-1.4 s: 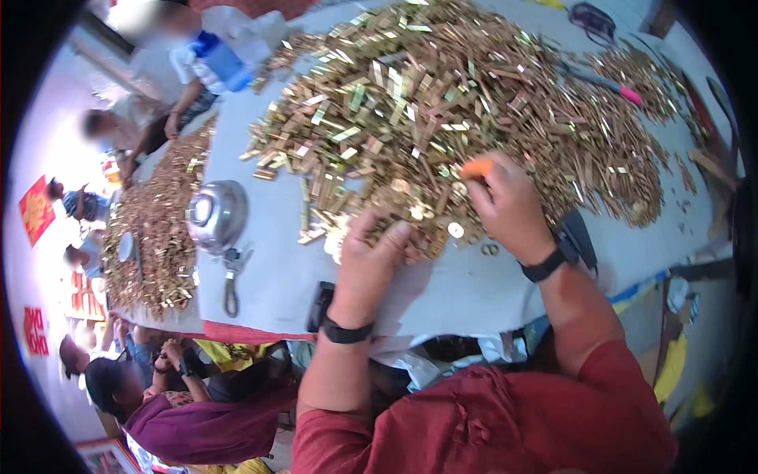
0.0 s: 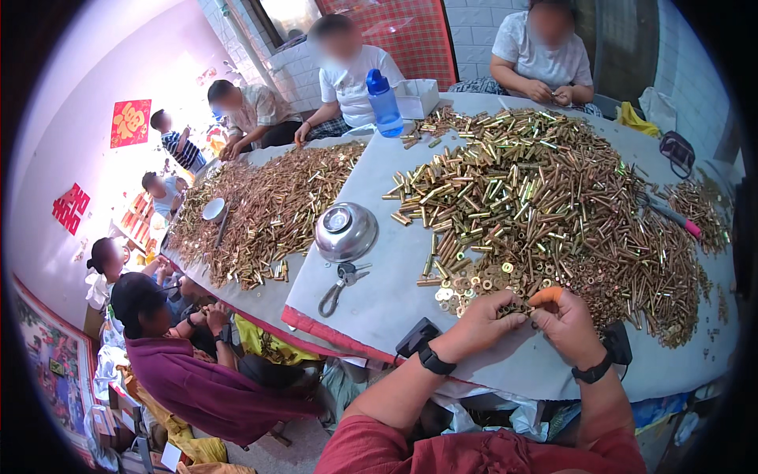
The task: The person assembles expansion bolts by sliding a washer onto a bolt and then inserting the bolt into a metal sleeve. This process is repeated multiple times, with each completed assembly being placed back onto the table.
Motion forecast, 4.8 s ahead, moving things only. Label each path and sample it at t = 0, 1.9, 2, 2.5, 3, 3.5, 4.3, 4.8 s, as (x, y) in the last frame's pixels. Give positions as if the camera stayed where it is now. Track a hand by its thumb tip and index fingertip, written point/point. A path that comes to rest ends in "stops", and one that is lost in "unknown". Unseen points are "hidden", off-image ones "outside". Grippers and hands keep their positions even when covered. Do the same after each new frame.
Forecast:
bunch of metal sleeves: (507, 310) (487, 284) (490, 287) (489, 291) (502, 328) (492, 296) (485, 286) (485, 295)
expansion bolt with sleeve: (528, 309) (515, 298) (517, 297) (518, 300) (522, 382) hidden hidden hidden
brass-coloured bolt: hidden hidden hidden hidden hidden (536, 261) (512, 295) (504, 294)
left hand: (521, 319)/(520, 311) (508, 296)/(505, 291) (508, 295)/(506, 291) (507, 295)/(506, 292) (516, 336)/(520, 332) (503, 303)/(506, 289) (493, 282)/(492, 279) (494, 281)/(501, 283)
right hand: (535, 313)/(533, 305) (532, 298)/(527, 286) (534, 298)/(528, 285) (534, 303)/(525, 289) (532, 292)/(533, 276) (543, 276)/(546, 268) (527, 301)/(525, 290) (527, 311)/(531, 291)

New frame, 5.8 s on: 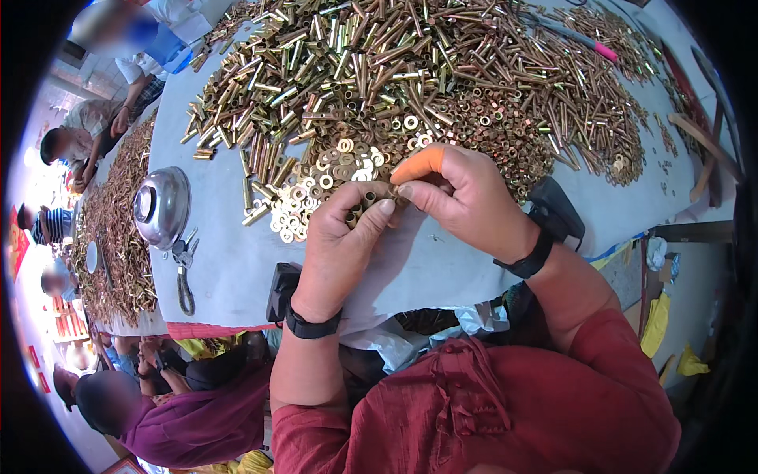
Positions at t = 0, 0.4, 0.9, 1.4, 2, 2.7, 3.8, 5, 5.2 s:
bunch of metal sleeves: (361, 209) (333, 207) (349, 207) (382, 208) (384, 210) (379, 207) (343, 206) (356, 214) (340, 206)
brass-coloured bolt: (392, 194) (362, 189) (386, 193) (408, 196) (411, 201) (404, 194) (386, 199) (390, 202) (395, 185)
small hex nut: hidden hidden (427, 146) (413, 195) hidden hidden hidden hidden hidden
left hand: (391, 207)/(391, 202) (362, 199)/(360, 196) (380, 203)/(376, 199) (402, 213)/(397, 203) (407, 217)/(403, 205) (399, 209)/(397, 198) (371, 200)/(368, 199) (387, 214)/(384, 209) (365, 196)/(369, 187)
right hand: (410, 188)/(400, 173) (454, 169)/(445, 154) (436, 156)/(440, 147) (416, 198)/(413, 178) (418, 206)/(427, 191) (410, 197)/(412, 184) (403, 179)/(389, 184) (405, 197)/(401, 180) (416, 176)/(411, 164)

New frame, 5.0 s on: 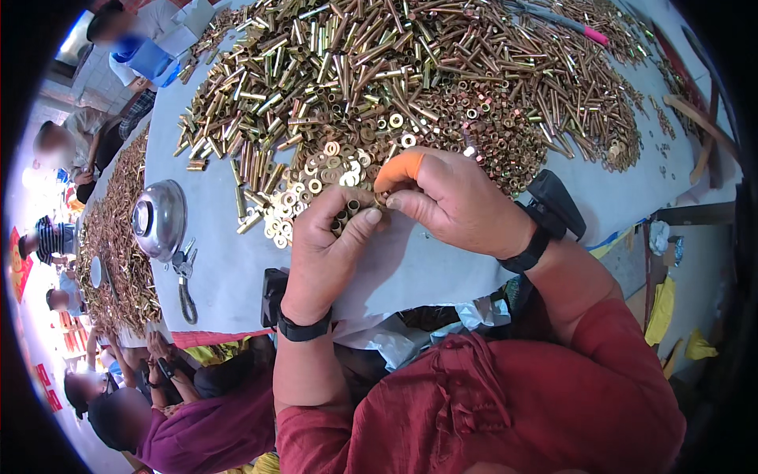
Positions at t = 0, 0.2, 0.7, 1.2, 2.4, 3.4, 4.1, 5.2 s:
bunch of metal sleeves: (346, 216) (330, 208) (341, 196) (364, 188) (319, 195) (306, 211) (314, 208) (384, 201)
brass-coloured bolt: (379, 201) (382, 185) hidden hidden hidden hidden hidden hidden
brass-coloured bolt: hidden hidden hidden (405, 121) (332, 178) (314, 194) (342, 198) (410, 189)
left hand: (377, 214)/(373, 209) (353, 197)/(357, 188) (361, 190)/(357, 181) (383, 173)/(374, 162) (319, 181)/(331, 164) (305, 185)/(315, 181) (336, 199)/(340, 185) (405, 209)/(401, 200)
right hand: (393, 196)/(387, 179) (402, 174)/(398, 162) (423, 127)/(415, 105) (419, 129)/(413, 113) (391, 150)/(378, 132) (389, 190)/(383, 153) (419, 189)/(421, 177) (439, 220)/(442, 220)

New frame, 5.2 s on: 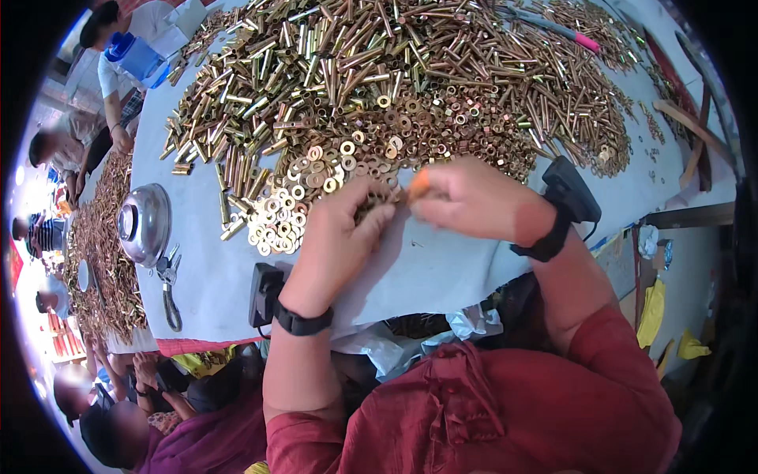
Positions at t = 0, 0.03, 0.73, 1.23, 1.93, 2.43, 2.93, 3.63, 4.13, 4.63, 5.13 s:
bunch of metal sleeves: (370, 207) (369, 199) (361, 232) (388, 269) (316, 192) (353, 206) (359, 205) (344, 215) (352, 228) (335, 215) (323, 220)
brass-coloured bolt: (397, 196) (395, 190) (387, 225) (414, 274) hidden hidden hidden hidden hidden hidden hidden
brass-coloured bolt: hidden hidden hidden hidden hidden (385, 195) (382, 197) (361, 199) (374, 213) (370, 208) (357, 211)
left hand: (391, 215)/(387, 206) (389, 206)/(386, 196) (380, 235)/(380, 227) (410, 282)/(405, 269) (340, 184)/(344, 185) (370, 208)/(364, 198) (380, 211)/(374, 201) (366, 222)/(361, 212) (377, 229)/(372, 219) (359, 211)/(355, 205) (353, 220)/(354, 214)
right hand: (426, 227)/(429, 227) (416, 215)/(419, 213) (473, 158)/(471, 122) (481, 207)/(465, 203) (405, 130)/(396, 108) (405, 197)/(395, 184) (397, 195)/(389, 187) (375, 208)/(371, 183) (379, 218)/(387, 198) (383, 182)/(374, 191) (389, 200)/(379, 184)

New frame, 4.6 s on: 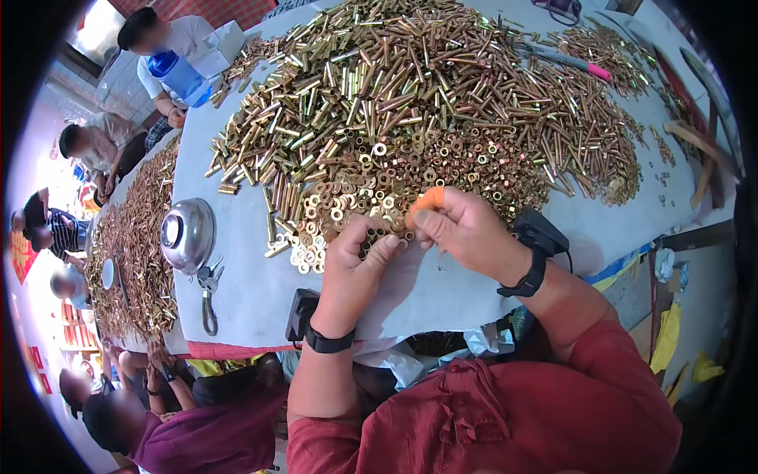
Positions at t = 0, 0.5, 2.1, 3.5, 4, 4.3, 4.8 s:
bunch of metal sleeves: (372, 241) (362, 244) (438, 267) (345, 248) (345, 238) stops
brass-coloured bolt: hidden hidden hidden hidden (392, 230) (384, 230) (393, 246)
left hand: (393, 238)/(389, 233) (388, 245)/(389, 241) (454, 279)/(459, 275) (333, 224)/(356, 204) (340, 219)/(346, 204) (353, 223)/(357, 211) (357, 218)/(366, 217)
right hand: (415, 215)/(407, 221) (420, 230)/(411, 215) (437, 84)/(450, 50) (415, 198)/(400, 174) (402, 235)/(391, 219) (406, 237)/(391, 210) (403, 268)/(372, 209)

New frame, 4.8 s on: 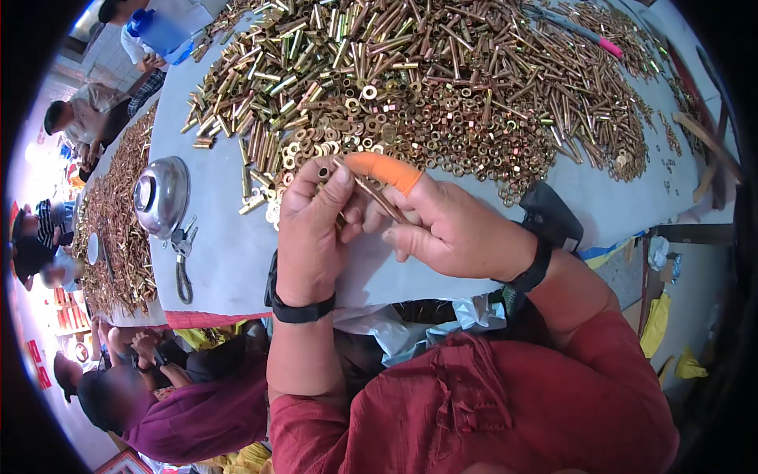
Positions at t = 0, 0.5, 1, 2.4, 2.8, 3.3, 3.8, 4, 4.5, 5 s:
bunch of metal sleeves: (330, 190) (331, 205) (363, 200) (368, 197) (376, 191) (379, 197) (381, 198) (386, 200) (379, 189) (357, 186)
brass-coloured bolt: (381, 201) (345, 189) (388, 186) (394, 189) (402, 179) (401, 187) (404, 190) (411, 191) (405, 179) hidden
small hex nut: hidden hidden hidden hidden (408, 176) (405, 184) (412, 188) (415, 190) (407, 177) hidden
left hand: (339, 169)/(350, 169) (325, 171)/(342, 173) (386, 196)/(388, 191) (392, 194)/(388, 186) (395, 192)/(391, 181) (398, 202)/(392, 195) (400, 202)/(396, 194) (407, 205)/(402, 196) (401, 195)/(395, 187) (370, 179)/(370, 176)
right hand: (392, 228)/(357, 158) (408, 195)/(397, 140) (410, 168)/(411, 160) (419, 202)/(420, 188) (421, 185)/(413, 170) (413, 192)/(413, 177) (419, 193)/(414, 180) (419, 194)/(421, 181) (410, 180)/(412, 168) (410, 189)/(399, 168)

